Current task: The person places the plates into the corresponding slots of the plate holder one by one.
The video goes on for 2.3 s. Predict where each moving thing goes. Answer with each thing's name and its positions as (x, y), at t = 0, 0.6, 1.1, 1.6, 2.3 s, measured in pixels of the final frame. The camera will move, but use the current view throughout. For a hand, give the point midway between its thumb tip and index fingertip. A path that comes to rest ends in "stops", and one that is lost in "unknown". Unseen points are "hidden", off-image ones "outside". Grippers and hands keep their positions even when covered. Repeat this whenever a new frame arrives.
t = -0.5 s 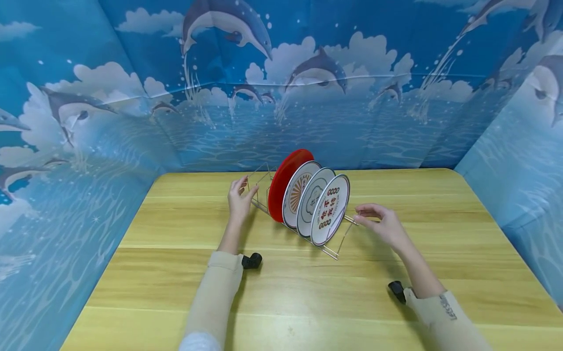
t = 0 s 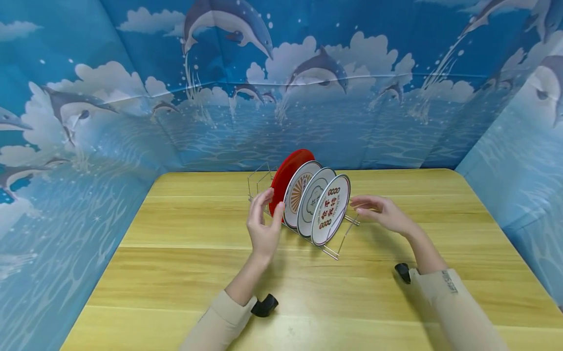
left hand: (286, 197) (349, 229) (350, 229) (342, 233) (312, 229)
right hand: (363, 206) (361, 207) (360, 207) (360, 217) (341, 226)

